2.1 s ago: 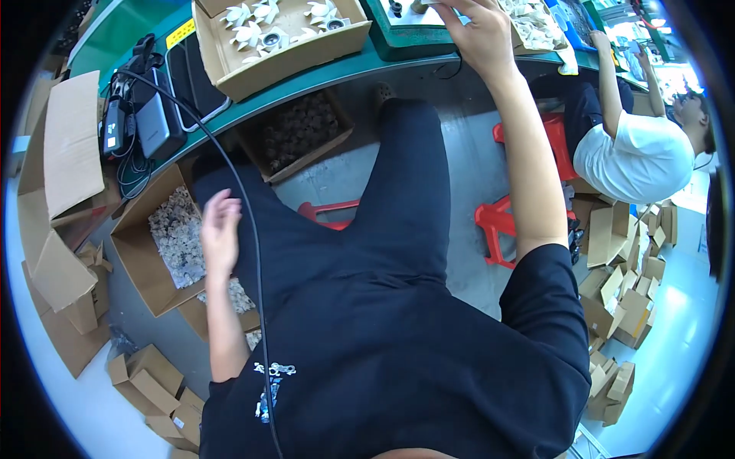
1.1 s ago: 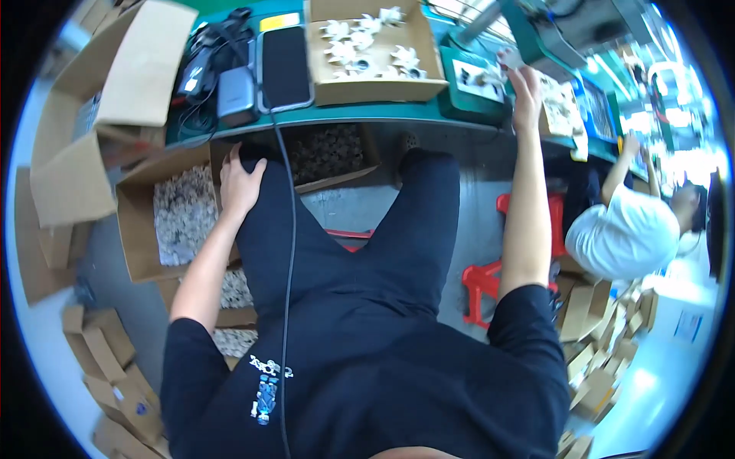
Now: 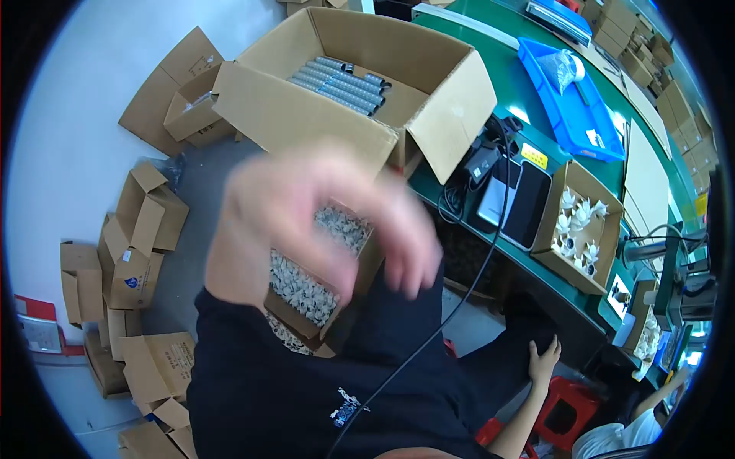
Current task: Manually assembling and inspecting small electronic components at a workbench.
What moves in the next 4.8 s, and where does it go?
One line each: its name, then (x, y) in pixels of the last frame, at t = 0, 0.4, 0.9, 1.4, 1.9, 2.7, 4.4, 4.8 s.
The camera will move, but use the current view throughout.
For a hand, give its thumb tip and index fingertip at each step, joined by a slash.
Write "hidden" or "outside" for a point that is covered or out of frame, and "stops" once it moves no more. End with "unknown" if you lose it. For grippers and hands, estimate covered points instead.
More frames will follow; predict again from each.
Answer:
stack of silver metal rings: hidden hidden (364, 80) (363, 81) (367, 92) (373, 90) (593, 159) (586, 198)
left hand: (366, 273)/(429, 262) (377, 73)/(354, 70) (389, 81)/(366, 75) (386, 82)/(361, 75) (381, 83)/(354, 80) (402, 106)/(377, 93) (568, 120)/(615, 162) (589, 161)/(612, 206)
right hand: (537, 342)/(553, 333) (534, 320)/(557, 320) (543, 309)/(557, 307) (546, 320)/(562, 321) (549, 323)/(564, 325) (551, 324)/(566, 325) (547, 335)/(559, 336) unknown

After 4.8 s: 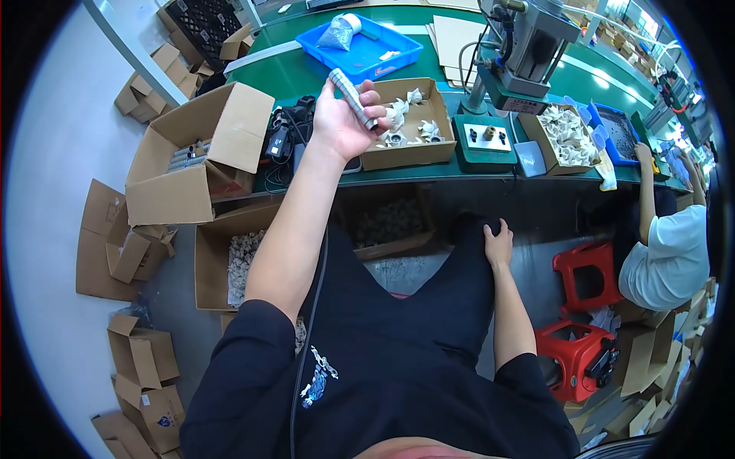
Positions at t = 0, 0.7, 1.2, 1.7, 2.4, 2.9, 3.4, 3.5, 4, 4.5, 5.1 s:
stack of silver metal rings: (353, 99) (362, 154) (319, 199) (297, 266) (302, 254) (302, 252) (306, 249) (304, 248) (306, 244) (309, 242) (378, 255)
white plastic impeller: hidden hidden hidden hidden (559, 122) (561, 118) (497, 128) (494, 128) (490, 130) (426, 123) (426, 123)
small silver metal ring: hidden hidden (474, 135) (489, 128) (487, 130) (487, 130) (487, 130) (487, 130) (487, 130) hidden hidden
left hand: (338, 76)/(372, 83) (362, 132)/(388, 157) (328, 181)/(334, 207) (301, 251)/(303, 267) (302, 241)/(311, 252) (302, 237)/(311, 250) (306, 235)/(315, 249) (303, 235)/(313, 249) (306, 228)/(316, 243) (309, 228)/(317, 240) (385, 238)/(395, 250)

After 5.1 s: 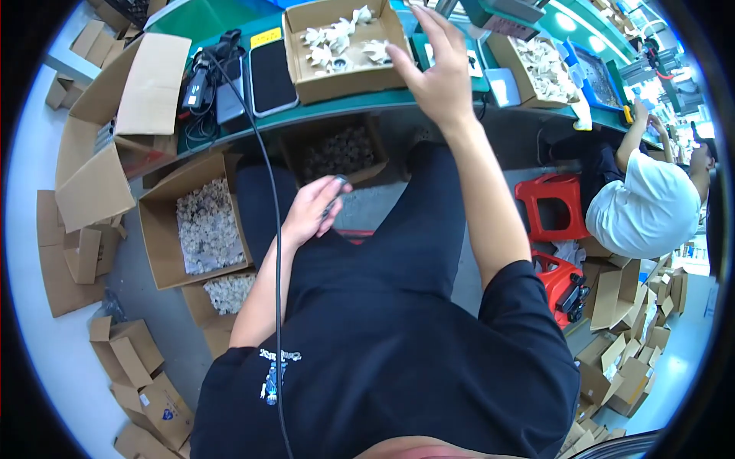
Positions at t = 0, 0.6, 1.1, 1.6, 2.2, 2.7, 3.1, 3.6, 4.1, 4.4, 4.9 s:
stack of silver metal rings: (331, 201) (364, 188) (284, 179) (242, 175) (240, 176) (241, 178) (244, 176) (245, 177) (264, 182) (336, 215) (349, 210)
white plastic impeller: hidden hidden hidden (530, 51) (547, 56) (467, 60) (462, 59) (467, 64) (365, 18) stops
small silver metal ring: hidden (409, 118) (456, 55) (458, 58) (458, 58) (458, 58) (458, 58) hidden hidden hidden hidden
small silver metal ring: hidden hidden hidden hidden hidden hidden hidden hidden hidden (349, 198) (467, 57)
left hand: (337, 182)/(349, 193) (364, 162)/(378, 190) (310, 179)/(313, 196) (237, 157)/(248, 166) (234, 160)/(246, 166) (234, 160)/(247, 166) (239, 159)/(251, 165) (238, 157)/(250, 164) (262, 157)/(272, 168) (339, 192)/(348, 213) (355, 189)/(366, 211)
right hand: (406, 43)/(425, 19) (412, 128)/(406, 112) (451, 53)/(459, 49) (529, 42)/(529, 33) (534, 46)/(538, 43) (465, 59)/(466, 46) (469, 61)/(473, 48) (471, 61)/(472, 52) (410, 45)/(423, 21) (346, 197)/(340, 178) (465, 58)/(474, 47)

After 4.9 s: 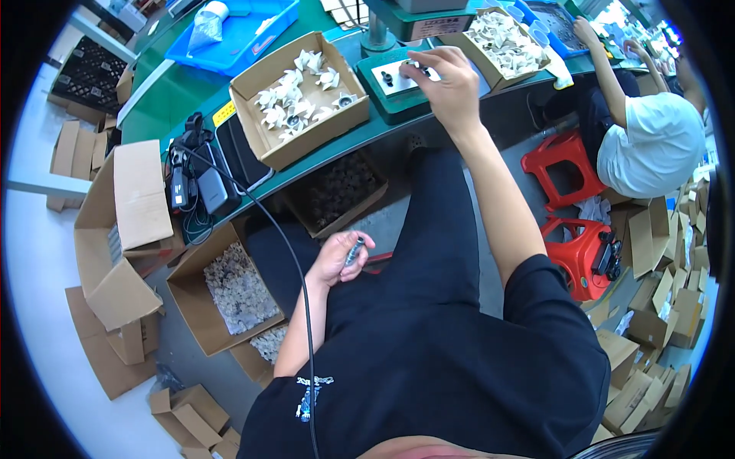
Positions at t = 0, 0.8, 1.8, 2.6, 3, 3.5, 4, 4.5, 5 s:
stack of silver metal rings: (354, 251) (369, 266) (367, 262) (369, 256) (368, 256) (368, 254) (367, 251) (367, 249) (361, 248)
white plastic impeller: hidden hidden hidden (481, 32) (407, 54) (411, 60) (410, 61) (416, 69) (409, 85)
left hand: (352, 230)/(370, 247) (377, 250)/(382, 264) (377, 244)/(381, 259) (378, 241)/(381, 254) (377, 241)/(379, 254) (382, 241)/(383, 255) (382, 239)/(381, 251) (373, 234)/(377, 244) (370, 230)/(374, 238)
right hand: (410, 67)/(415, 52) (401, 80)/(398, 69) (423, 42)/(425, 44) (476, 25)/(478, 15) (406, 65)/(406, 51) (418, 65)/(403, 53) (437, 42)/(435, 34) (414, 69)/(411, 54) (394, 89)/(399, 72)

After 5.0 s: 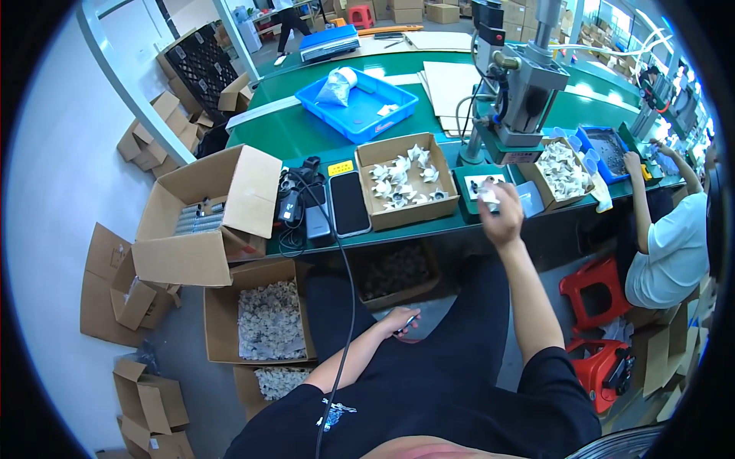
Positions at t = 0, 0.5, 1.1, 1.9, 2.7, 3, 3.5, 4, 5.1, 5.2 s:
stack of silver metal rings: (405, 324) (408, 318) (412, 306) (416, 325) (421, 329) (419, 328) stops
white plastic impeller: hidden hidden hidden hidden (557, 159) (501, 169) (496, 177) (492, 177) (499, 184) (501, 186)
small silver metal ring: hidden hidden (492, 207) (482, 175) (483, 180) (483, 180) (483, 180) (483, 180) (500, 190) (500, 191)
left hand: (419, 310)/(420, 319) (412, 302)/(422, 317) (413, 289)/(425, 305) (428, 310)/(432, 323) (433, 315)/(434, 326) (431, 315)/(432, 326) (430, 314)/(432, 326) (431, 316)/(432, 327) (426, 310)/(429, 317) (427, 311)/(430, 318)
right hand: (480, 195)/(486, 182) (426, 266)/(424, 246) (489, 213)/(492, 206) (494, 180)/(495, 170) (552, 148)/(553, 145) (515, 160)/(509, 165) (502, 168)/(498, 176) (500, 171)/(497, 178) (487, 181)/(494, 171) (488, 180)/(496, 171)

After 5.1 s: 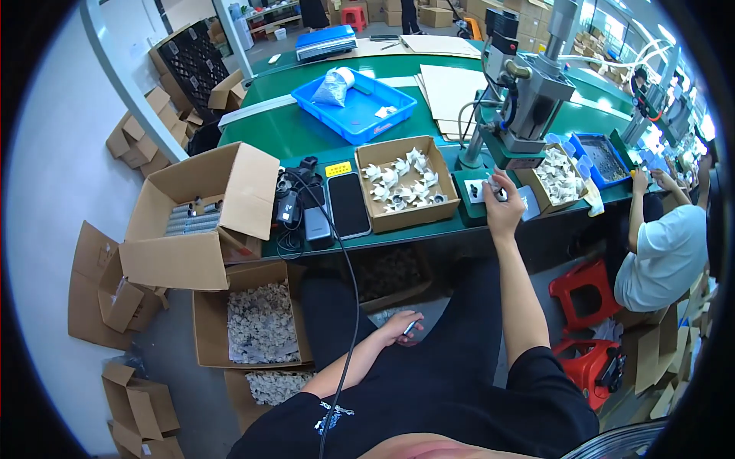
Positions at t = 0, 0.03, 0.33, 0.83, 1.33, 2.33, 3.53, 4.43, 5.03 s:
white plastic impeller: hidden hidden hidden hidden hidden hidden hidden (550, 179) (499, 177)
small silver metal ring: hidden hidden hidden hidden (424, 309) (492, 188) stops
left hand: (421, 314)/(423, 320) (421, 315)/(424, 321) (422, 317)/(424, 321) (424, 315)/(428, 323) (415, 303)/(423, 316) stops
right hand: (486, 186)/(493, 177) (487, 186)/(495, 177) (486, 183)/(494, 177) (443, 172)/(444, 159) (425, 310)/(421, 301) (491, 187)/(496, 182) (540, 189)/(542, 186) (545, 180)/(550, 170) (500, 180)/(503, 173)

